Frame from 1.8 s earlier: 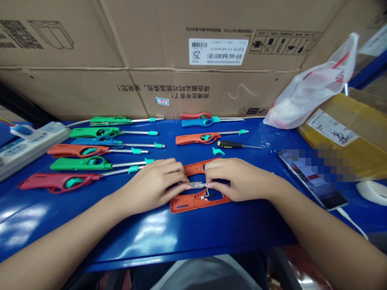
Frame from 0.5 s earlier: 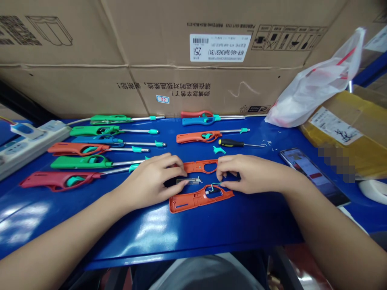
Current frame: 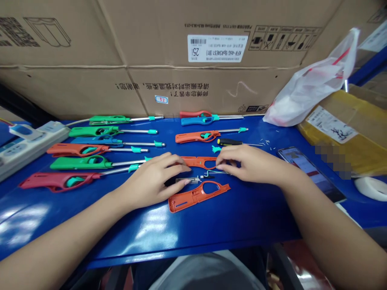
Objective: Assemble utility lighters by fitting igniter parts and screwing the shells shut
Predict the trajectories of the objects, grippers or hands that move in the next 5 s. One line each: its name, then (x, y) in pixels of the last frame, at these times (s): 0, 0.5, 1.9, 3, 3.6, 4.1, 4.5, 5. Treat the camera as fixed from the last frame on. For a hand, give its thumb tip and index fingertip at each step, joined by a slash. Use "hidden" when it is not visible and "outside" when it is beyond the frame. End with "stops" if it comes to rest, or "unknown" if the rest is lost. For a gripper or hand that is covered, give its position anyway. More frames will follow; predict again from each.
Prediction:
orange lighter shell half (base): (198, 197) (198, 195) (204, 191) (201, 186) (201, 184) stops
metal nozzle tube with igniter wires: (220, 172) (234, 174) (234, 174) (237, 170) (231, 163) (231, 176) (228, 180) (228, 180)
teal plastic trigger: (216, 149) (216, 149) (223, 145) (227, 161) stops
clear gas reservoir with valve: (189, 180) (193, 172) stops
left hand: (187, 182)/(192, 174) (192, 210)/(188, 197) (196, 201)/(201, 188) (192, 194)/(197, 185) (194, 195)/(198, 184) (193, 193)/(189, 188) (192, 191)/(196, 185) (193, 189)/(198, 182)
right hand: (221, 167)/(220, 170) (224, 162)/(220, 161) (231, 142)/(229, 146) (246, 172)/(245, 164) (233, 167)/(234, 166) (234, 178)/(236, 176) (233, 181)/(232, 183) (233, 181)/(231, 184)

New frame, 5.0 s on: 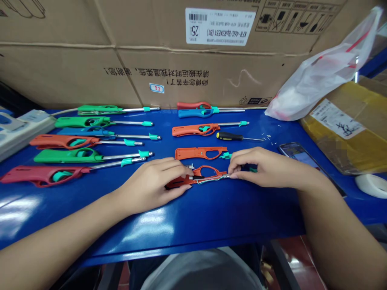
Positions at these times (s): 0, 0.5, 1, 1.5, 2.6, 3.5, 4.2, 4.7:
metal nozzle tube with igniter wires: (227, 176) (224, 170) (224, 170) (220, 176) (228, 173) (212, 176) (225, 172) (226, 172)
teal plastic trigger: (226, 155) (226, 155) (226, 155) hidden (220, 153) (208, 166) (219, 152) (223, 159)
left hand: (189, 185)/(195, 177) (187, 185)/(195, 178) (188, 184)/(195, 179) (188, 184)/(195, 179) (188, 183)/(196, 183) (190, 177)/(193, 174) stops
right hand: (232, 176)/(230, 180) (228, 169)/(221, 172) (226, 168)/(223, 173) (220, 175)/(226, 179) (221, 155)/(223, 154) (206, 168)/(211, 169) (217, 154)/(209, 154) (217, 174)/(214, 178)

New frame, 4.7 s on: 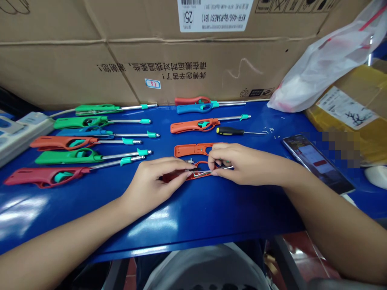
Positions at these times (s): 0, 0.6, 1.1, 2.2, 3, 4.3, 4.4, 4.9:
metal nozzle tube with igniter wires: (226, 168) (211, 173) (210, 174) (222, 168) (223, 170) (209, 173) (209, 174) (222, 166)
teal plastic trigger: (222, 155) (227, 162) (228, 164) (237, 159) (229, 152) (202, 169) (202, 169) (204, 172)
right hand: (217, 171)/(214, 175) (220, 172)/(218, 175) (217, 172)/(211, 176) (227, 165)/(223, 171) (216, 160)/(211, 158) (202, 169)/(202, 166) (201, 169)/(203, 169) (202, 168)/(199, 171)

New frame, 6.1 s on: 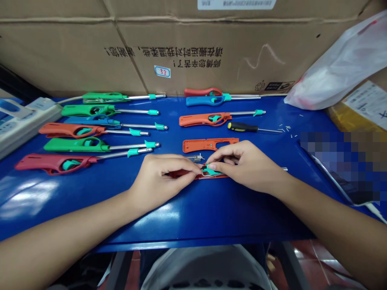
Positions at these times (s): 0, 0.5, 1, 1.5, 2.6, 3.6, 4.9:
left hand: (198, 172)/(203, 175) (199, 171)/(210, 170) (201, 179)/(213, 166) (201, 178)/(216, 165) (193, 179)/(207, 165) (196, 183)/(212, 171) (196, 181)/(212, 168)
right hand: (209, 166)/(207, 170) (212, 168)/(209, 171) (215, 165)/(215, 165) (216, 163)/(221, 163) (226, 172)/(220, 176) (219, 170)/(222, 174) (233, 174)/(231, 174)

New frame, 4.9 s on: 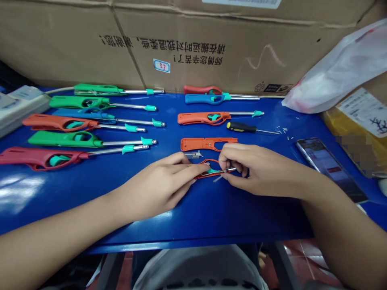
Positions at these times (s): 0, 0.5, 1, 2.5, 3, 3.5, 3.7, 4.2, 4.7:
metal nozzle tube with igniter wires: (232, 170) (234, 168) (235, 169) (237, 166) (237, 168) (237, 168) (231, 168) (230, 172) (222, 174)
left hand: (194, 181)/(211, 167) (193, 184)/(212, 179) (194, 183)/(213, 178) (193, 181)/(209, 175) (195, 177)/(210, 175) (194, 177)/(209, 176) (194, 177)/(210, 175) (194, 177)/(210, 177) (189, 178)/(210, 178)
right hand: (231, 174)/(230, 174) (228, 168)/(228, 170) (229, 170)/(226, 174) (239, 212)/(224, 189) (237, 214)/(222, 191) (233, 208)/(220, 191) (230, 195)/(232, 194) (226, 171)/(224, 177) (229, 184)/(224, 187)

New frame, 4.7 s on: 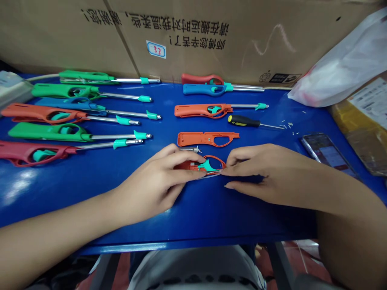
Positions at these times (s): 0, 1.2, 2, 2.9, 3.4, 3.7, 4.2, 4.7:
metal nozzle tube with igniter wires: (223, 172) (246, 165) (245, 161) (242, 164) stops
clear gas reservoir with valve: (190, 150) (185, 150) (186, 151) (183, 153) (184, 168) stops
left hand: (186, 176)/(209, 177) (184, 153)/(187, 150) (180, 151)/(187, 151) (184, 146)/(182, 159) (192, 158)/(178, 180) (193, 159)/(179, 181) stops
right hand: (229, 183)/(224, 185) (223, 181)/(216, 180) (220, 175)/(217, 178) (215, 170)/(210, 172) (211, 168)/(211, 174) (212, 169)/(212, 176) stops

